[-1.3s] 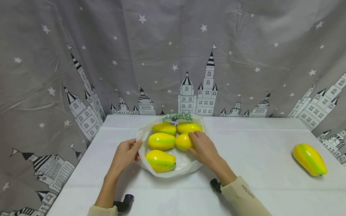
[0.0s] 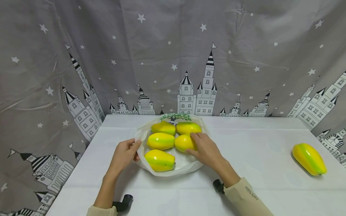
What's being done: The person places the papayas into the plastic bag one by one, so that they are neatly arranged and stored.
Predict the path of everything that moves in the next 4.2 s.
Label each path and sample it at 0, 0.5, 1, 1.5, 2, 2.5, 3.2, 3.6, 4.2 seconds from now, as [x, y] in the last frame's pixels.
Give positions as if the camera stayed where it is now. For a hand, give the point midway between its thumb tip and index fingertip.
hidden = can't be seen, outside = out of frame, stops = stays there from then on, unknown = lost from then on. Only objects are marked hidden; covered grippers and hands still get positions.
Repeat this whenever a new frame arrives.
right hand: [181, 142] [185, 142] [196, 145] [208, 147] [223, 150] [241, 154] [268, 156] [279, 155] [291, 152]

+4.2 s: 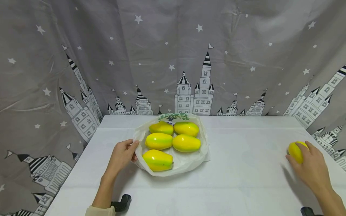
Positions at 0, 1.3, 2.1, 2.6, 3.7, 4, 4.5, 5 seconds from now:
yellow-green papaya: [302, 155] [299, 157] [299, 157] [297, 158] [277, 152] [272, 153] [260, 158] [247, 156]
right hand: [286, 150] [290, 153] [290, 153] [288, 154] [269, 150] [264, 152] [251, 156] [238, 154]

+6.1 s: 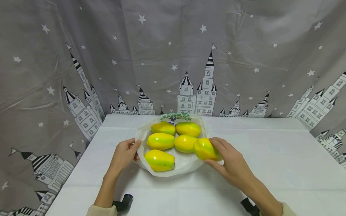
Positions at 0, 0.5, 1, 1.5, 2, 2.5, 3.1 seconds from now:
yellow-green papaya: [208, 150] [186, 154] [183, 155] [185, 158] stops
right hand: [200, 151] [180, 155] [175, 156] [178, 157] [179, 162] stops

